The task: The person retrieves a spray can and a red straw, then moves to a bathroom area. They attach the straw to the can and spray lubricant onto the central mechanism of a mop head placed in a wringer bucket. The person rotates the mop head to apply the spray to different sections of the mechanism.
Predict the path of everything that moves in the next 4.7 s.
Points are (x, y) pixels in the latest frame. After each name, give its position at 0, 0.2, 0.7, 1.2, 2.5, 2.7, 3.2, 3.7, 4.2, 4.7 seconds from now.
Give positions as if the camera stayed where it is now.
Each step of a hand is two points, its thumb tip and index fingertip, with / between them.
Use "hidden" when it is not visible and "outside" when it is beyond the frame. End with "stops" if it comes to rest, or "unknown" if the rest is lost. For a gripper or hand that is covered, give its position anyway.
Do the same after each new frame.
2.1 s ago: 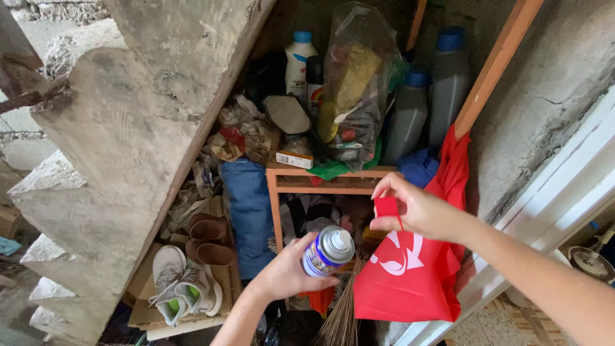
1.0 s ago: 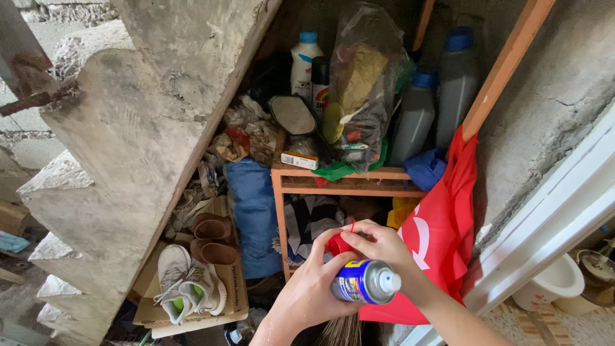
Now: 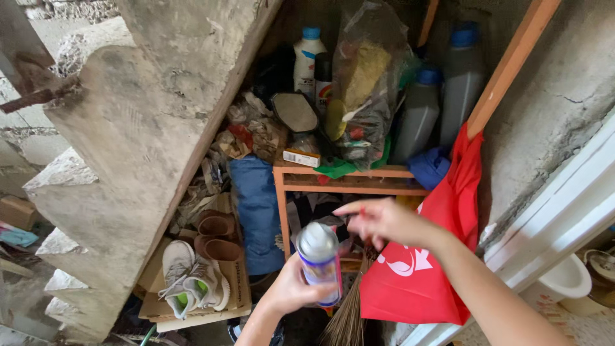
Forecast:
blue spray can: (320, 264) (314, 245) (290, 231) (308, 222) (348, 255) (346, 256) (345, 257) (351, 267) (361, 277) (365, 283)
red can cap: (334, 229) (332, 222) (337, 146) (344, 146) stops
thin red straw: (362, 213) (353, 218) hidden hidden (391, 209) (389, 209) (386, 208) (376, 216) (380, 218) (392, 222)
left hand: (332, 288)/(331, 242) (325, 255)/(326, 235) (306, 228)/(299, 221) (321, 241)/(295, 216) (336, 280)/(332, 231) (336, 281)/(332, 232) (334, 281)/(330, 233) (345, 298)/(334, 248) (357, 310)/(354, 261) (362, 319)/(352, 271)
right hand: (353, 226)/(341, 212) (338, 240)/(321, 219) (341, 157)/(341, 141) (365, 167)/(362, 137) (390, 205)/(381, 206) (388, 207)/(379, 208) (386, 202)/(376, 205) (374, 224)/(373, 232) (381, 230)/(389, 248) (394, 235)/(401, 254)

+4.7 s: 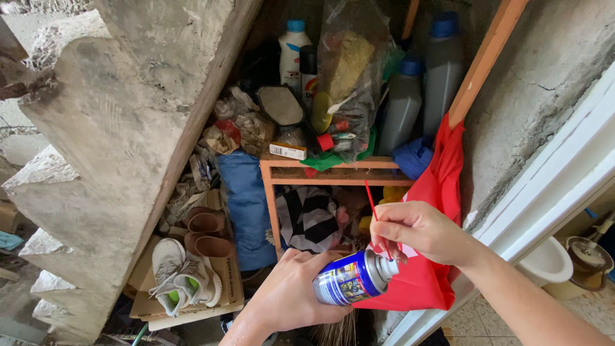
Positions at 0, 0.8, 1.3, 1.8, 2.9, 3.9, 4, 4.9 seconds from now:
blue spray can: (351, 279) (346, 270) (337, 257) (369, 248) (381, 270) (460, 299) (487, 308) outside
thin red straw: (376, 216) (381, 228) (339, 202) (333, 187) (317, 224) (391, 243) (426, 241) outside
left hand: (347, 315)/(338, 267) (335, 294)/(334, 242) (336, 285)/(325, 240) (331, 228)/(322, 221) (330, 211)/(340, 207) (427, 250)/(427, 221) (446, 252)/(450, 227) (612, 239)/(593, 236)
right hand: (377, 229)/(385, 248) (384, 251)/(372, 250) (379, 243)/(360, 229) (369, 251)/(362, 216) (393, 256)/(367, 201) (461, 298)/(460, 229) (493, 304)/(493, 238) outside

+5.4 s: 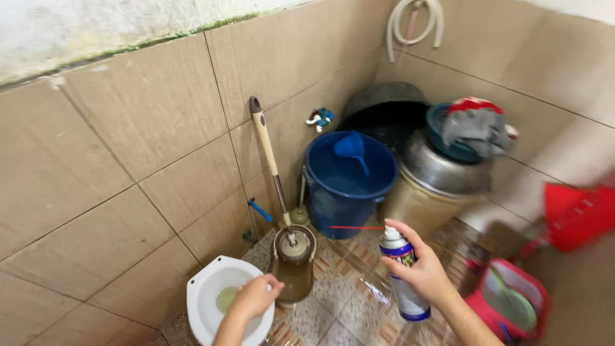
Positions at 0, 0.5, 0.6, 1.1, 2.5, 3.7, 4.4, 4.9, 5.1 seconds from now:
blue spray can: (405, 275) (362, 232) (355, 233) (340, 234) (338, 239) (338, 240) (338, 241) (338, 249) (335, 251)
thin red straw: (357, 228) (336, 219) (328, 222) (310, 226) (311, 224) (309, 229) (310, 230) (311, 240) (309, 242)
left hand: (282, 285)/(277, 287) (303, 269)/(301, 268) (304, 266)/(299, 263) (303, 238)/(290, 236) (302, 238)/(295, 238) (303, 236)/(294, 239) (303, 241)/(293, 239) (292, 259)/(290, 252) (292, 260)/(291, 254)
right hand: (384, 263)/(386, 224) (351, 235)/(349, 213) (341, 234)/(336, 216) (325, 233)/(319, 219) (323, 236)/(320, 221) (322, 239)/(317, 224) (323, 240)/(318, 225) (323, 249)/(317, 234) (321, 251)/(314, 237)

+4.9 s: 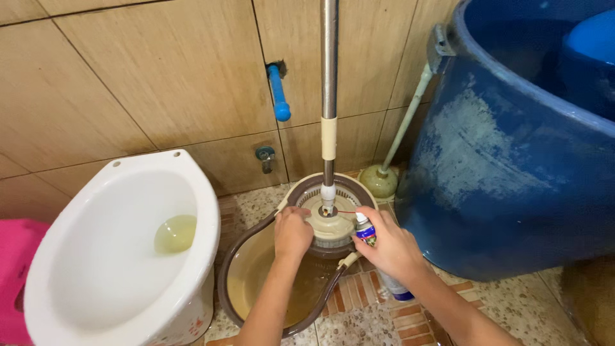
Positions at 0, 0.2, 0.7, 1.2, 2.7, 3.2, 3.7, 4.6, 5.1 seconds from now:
blue spray can: (381, 258) (375, 257) (365, 251) (364, 253) (388, 245) (372, 229) (369, 225) (375, 230) (383, 227)
thin red straw: (344, 212) (338, 214) (335, 217) (334, 218) (348, 201) (330, 185) (326, 184) (329, 186) hidden
spin mop with steel and cream handle: (329, 138) (329, 139) (330, 137) (326, 138) (297, 142) (279, 146) (289, 150) (303, 148) (305, 148)
left hand: (303, 223)/(308, 213) (303, 225)/(307, 215) (307, 227)/(310, 217) (305, 226)/(308, 217) (316, 183)/(306, 184) (289, 167)/(290, 168) (299, 169)/(294, 177) (312, 169)/(307, 172) (313, 169)/(308, 171)
right hand: (356, 240)/(360, 210) (349, 241)/(352, 212) (347, 248)/(344, 219) (347, 248)/(345, 220) (363, 218)/(371, 196) (344, 207)/(352, 177) (340, 207)/(345, 175) (341, 209)/(348, 181) (353, 207)/(358, 179)

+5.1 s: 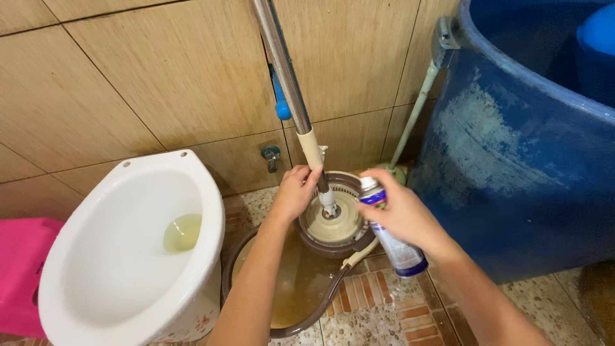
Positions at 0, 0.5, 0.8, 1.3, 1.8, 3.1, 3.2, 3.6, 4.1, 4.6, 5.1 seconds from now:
blue spray can: (392, 229) (412, 245) (400, 248) (384, 274) (380, 263) (373, 264) (375, 257) (354, 218) (293, 191) (292, 195) (305, 204)
spin mop with steel and cream handle: (310, 150) (283, 153) (278, 158) (277, 156) (274, 166) (247, 196) (242, 201) (232, 201) stops
brown and cream wringer bucket: (298, 255) (298, 255) (298, 255) (298, 255) (298, 255) (281, 274) (280, 277) (299, 256) stops
left hand: (319, 171)/(315, 173) (308, 182)/(299, 177) (303, 189)/(275, 174) (298, 175)/(289, 165) (294, 180)/(284, 175) (285, 213)/(281, 213) (289, 230)/(285, 232) (372, 220)/(339, 182) (307, 183)/(292, 177) (309, 189)/(294, 179) (319, 213)/(298, 189)
right hand: (361, 209)/(365, 180) (395, 225)/(401, 191) (386, 228)/(394, 197) (361, 260)/(351, 240) (351, 237)/(354, 218) (361, 241)/(354, 220) (362, 237)/(355, 211) (345, 203)/(339, 178) (358, 201)/(356, 196) (355, 194)/(355, 191) (354, 158)/(348, 161)

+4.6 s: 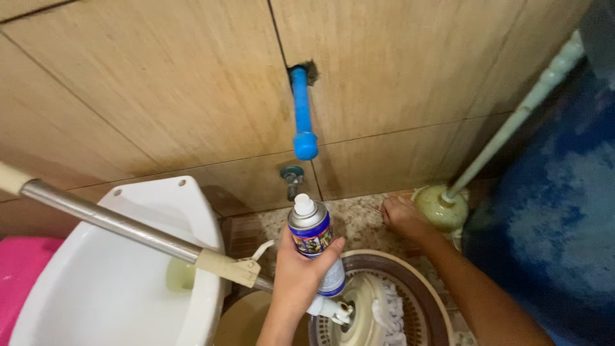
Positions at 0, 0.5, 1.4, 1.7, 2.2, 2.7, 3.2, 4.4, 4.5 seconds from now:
blue spray can: (316, 246) (339, 273) outside outside outside outside outside outside outside
thin red straw: hidden (432, 191) (366, 344) outside outside outside outside (328, 337) (319, 315)
left hand: (342, 241)/(319, 220) (362, 293)/(328, 246) outside outside outside outside outside outside outside
right hand: (387, 214)/(387, 210) (419, 206)/(407, 207) outside outside outside outside outside outside outside

